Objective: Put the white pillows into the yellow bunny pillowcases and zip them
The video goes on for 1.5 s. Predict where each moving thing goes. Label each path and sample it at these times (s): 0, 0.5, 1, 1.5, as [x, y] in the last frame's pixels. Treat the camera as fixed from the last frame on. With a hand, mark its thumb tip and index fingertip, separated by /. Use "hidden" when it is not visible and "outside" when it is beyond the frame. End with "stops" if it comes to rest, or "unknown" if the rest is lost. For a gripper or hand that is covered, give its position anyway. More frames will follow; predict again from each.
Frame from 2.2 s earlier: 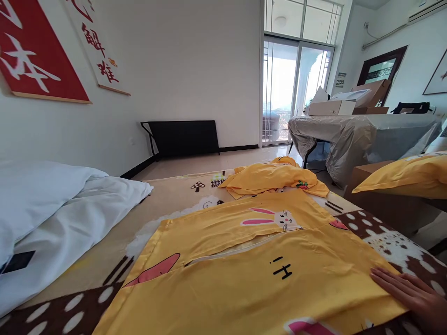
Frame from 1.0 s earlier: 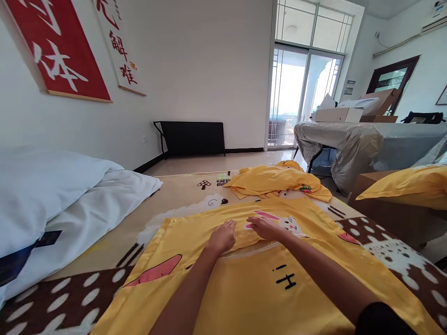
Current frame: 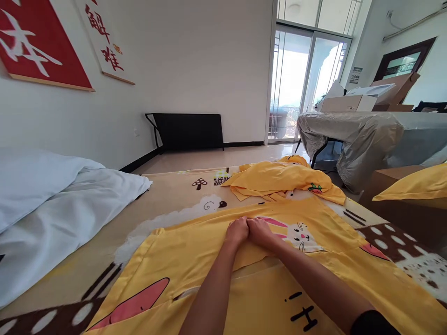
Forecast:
left hand: [249, 225]/[246, 220] [191, 236]/[188, 226] [163, 251]/[167, 241] [190, 263]/[197, 246]
right hand: [249, 226]/[246, 224] [312, 216]/[311, 207] [269, 234]/[268, 220] [243, 241]/[240, 229]

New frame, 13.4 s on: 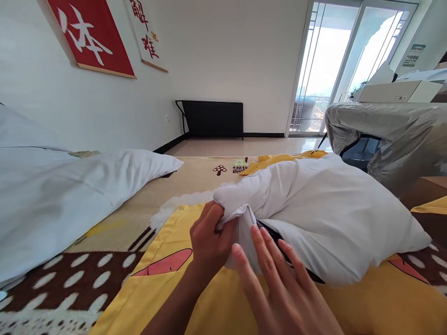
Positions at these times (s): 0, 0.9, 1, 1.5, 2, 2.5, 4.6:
white pillow: [321, 214] [318, 209] [319, 208] [314, 212] [323, 218] [325, 217] [363, 269]
left hand: [231, 212]/[220, 231] [225, 201]/[214, 212] [233, 206]/[218, 219] [221, 200]/[208, 220] [241, 229]/[228, 250] [248, 246]/[235, 271] [261, 261]/[268, 262]
right hand: [255, 284]/[233, 251] [272, 205]/[268, 192] [275, 204]/[268, 191] [249, 256]/[250, 211] [252, 261]/[257, 188] [258, 247]/[263, 213] [261, 218]/[283, 219]

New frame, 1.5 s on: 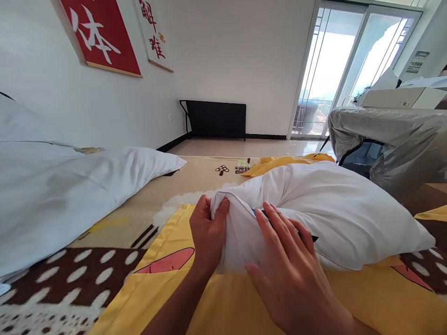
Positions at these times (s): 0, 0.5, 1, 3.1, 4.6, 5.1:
white pillow: [321, 214] [331, 220] [333, 219] [371, 272] [372, 266] [381, 281]
left hand: [227, 200]/[214, 219] [248, 229]/[236, 249] [255, 245]/[244, 270] [265, 262]/[271, 264] [241, 239]/[238, 237] unknown
right hand: [256, 256]/[258, 211] [257, 261]/[264, 189] [264, 247]/[269, 213] [268, 219]/[289, 221] [249, 258]/[264, 255] [253, 290]/[257, 272]

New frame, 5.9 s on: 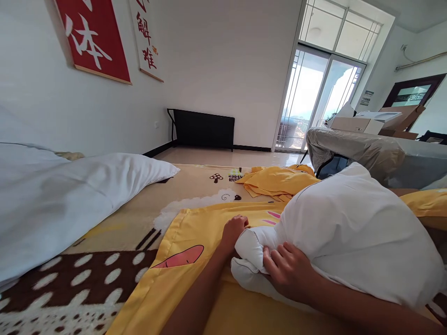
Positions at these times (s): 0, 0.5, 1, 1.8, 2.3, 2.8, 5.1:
yellow bunny pillowcase: [248, 307] [248, 307] [261, 326] outside hidden hidden hidden
white pillow: [346, 237] [352, 241] [347, 239] [358, 234] [357, 234] [352, 236] [363, 234]
left hand: [251, 226]/[247, 228] [249, 217]/[248, 220] [239, 216]/[241, 215] [235, 226]/[236, 227] [272, 216]/[270, 214] [271, 201]/[269, 200] [251, 188]/[245, 195]
right hand: [263, 266]/[264, 252] [266, 286]/[259, 271] [257, 258]/[260, 253] [252, 248]/[260, 242] [263, 233]/[265, 234] [241, 233]/[241, 221] [300, 171]/[298, 169]

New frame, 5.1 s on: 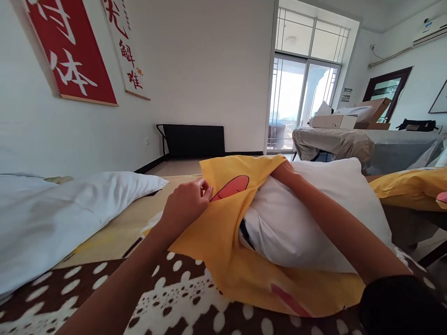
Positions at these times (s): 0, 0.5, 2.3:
yellow bunny pillowcase: [230, 251] [244, 250] [215, 235]
white pillow: [318, 219] [307, 211] [273, 205]
left hand: [212, 190]/[208, 196] [215, 220]/[214, 224] [213, 226]/[217, 221]
right hand: [263, 171]/[264, 169] [240, 226]/[245, 207] [218, 224]/[220, 225]

